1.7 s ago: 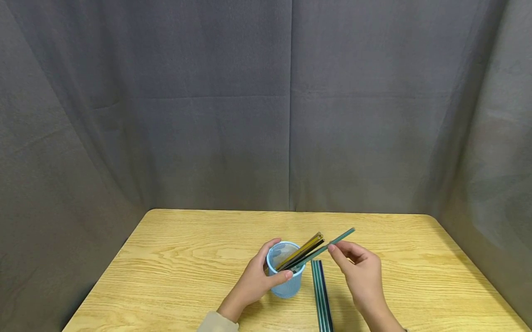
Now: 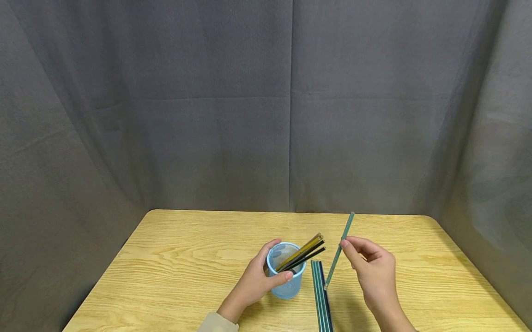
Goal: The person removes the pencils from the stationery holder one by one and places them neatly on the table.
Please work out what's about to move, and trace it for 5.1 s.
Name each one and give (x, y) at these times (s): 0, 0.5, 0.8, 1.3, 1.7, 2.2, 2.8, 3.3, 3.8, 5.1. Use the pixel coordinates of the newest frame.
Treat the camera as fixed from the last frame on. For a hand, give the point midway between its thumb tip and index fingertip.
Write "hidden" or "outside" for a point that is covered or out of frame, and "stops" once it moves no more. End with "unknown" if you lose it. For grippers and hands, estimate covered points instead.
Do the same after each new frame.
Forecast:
teal pencil: (339, 251) (338, 257) (338, 260) (339, 264) (338, 269) (336, 277) (333, 285) (331, 289) (330, 293) (330, 298)
right hand: (339, 236) (337, 237) (337, 238) (335, 241) (333, 245) (330, 252) (328, 261) (327, 265) (325, 271) (325, 278)

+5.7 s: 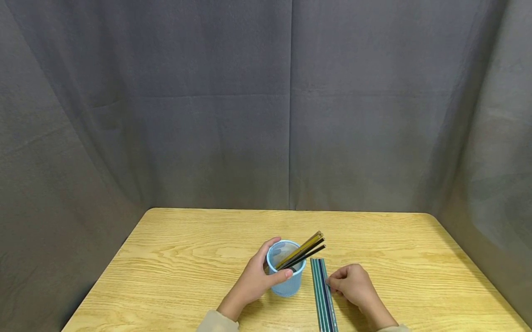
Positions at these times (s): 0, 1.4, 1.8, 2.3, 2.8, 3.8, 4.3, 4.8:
right hand: (325, 276) (326, 263) (326, 257) (326, 252) (326, 248) (317, 249) (311, 251) (308, 255)

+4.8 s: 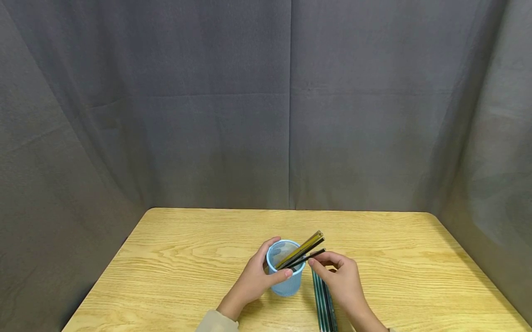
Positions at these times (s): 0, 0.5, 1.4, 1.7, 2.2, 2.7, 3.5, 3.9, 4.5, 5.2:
black pencil: (305, 259) (306, 260) (307, 258) (308, 257) (312, 254) (315, 252) (325, 248) (333, 243) (339, 249) (338, 258)
right hand: (308, 255) (305, 257) (309, 251) (311, 250) (315, 246) (321, 242) (333, 236) (341, 233) (342, 233) (337, 236)

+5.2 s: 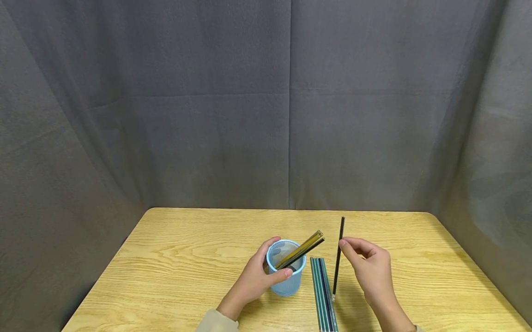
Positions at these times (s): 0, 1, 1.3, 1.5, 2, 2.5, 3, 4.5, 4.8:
black pencil: (338, 258) (339, 269) (339, 272) (339, 274) (339, 277) (338, 282) (338, 286) (335, 293) (335, 295)
right hand: (337, 236) (335, 242) (334, 244) (334, 246) (334, 249) (333, 253) (332, 257) (329, 269) (330, 271)

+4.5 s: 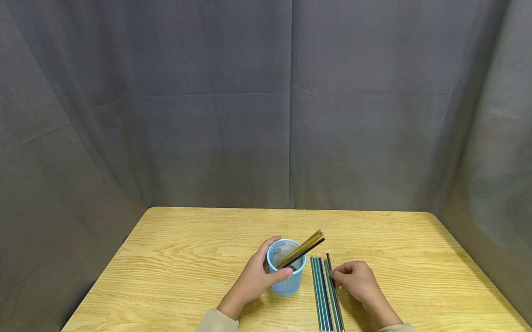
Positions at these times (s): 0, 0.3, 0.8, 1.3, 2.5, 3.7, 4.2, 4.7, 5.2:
right hand: (329, 268) (330, 271) (329, 273) (329, 273) (328, 263) (329, 247) (326, 243) (324, 243) (320, 245)

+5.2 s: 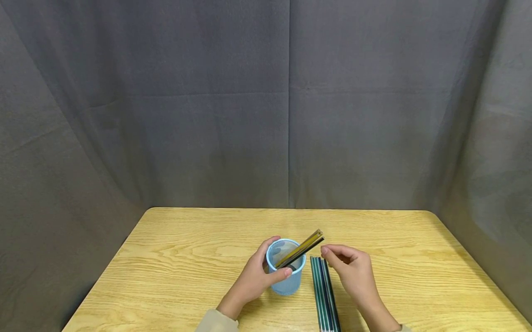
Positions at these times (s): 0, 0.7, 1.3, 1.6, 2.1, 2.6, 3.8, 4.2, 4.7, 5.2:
black pencil: (303, 253) (303, 253) (303, 253) (303, 253) (304, 254) (305, 258) (310, 254) (312, 252) (316, 250) (320, 248)
right hand: (320, 244) (315, 247) (308, 249) (306, 250) (305, 252) (304, 255) (311, 250) (314, 248) (319, 244) (324, 241)

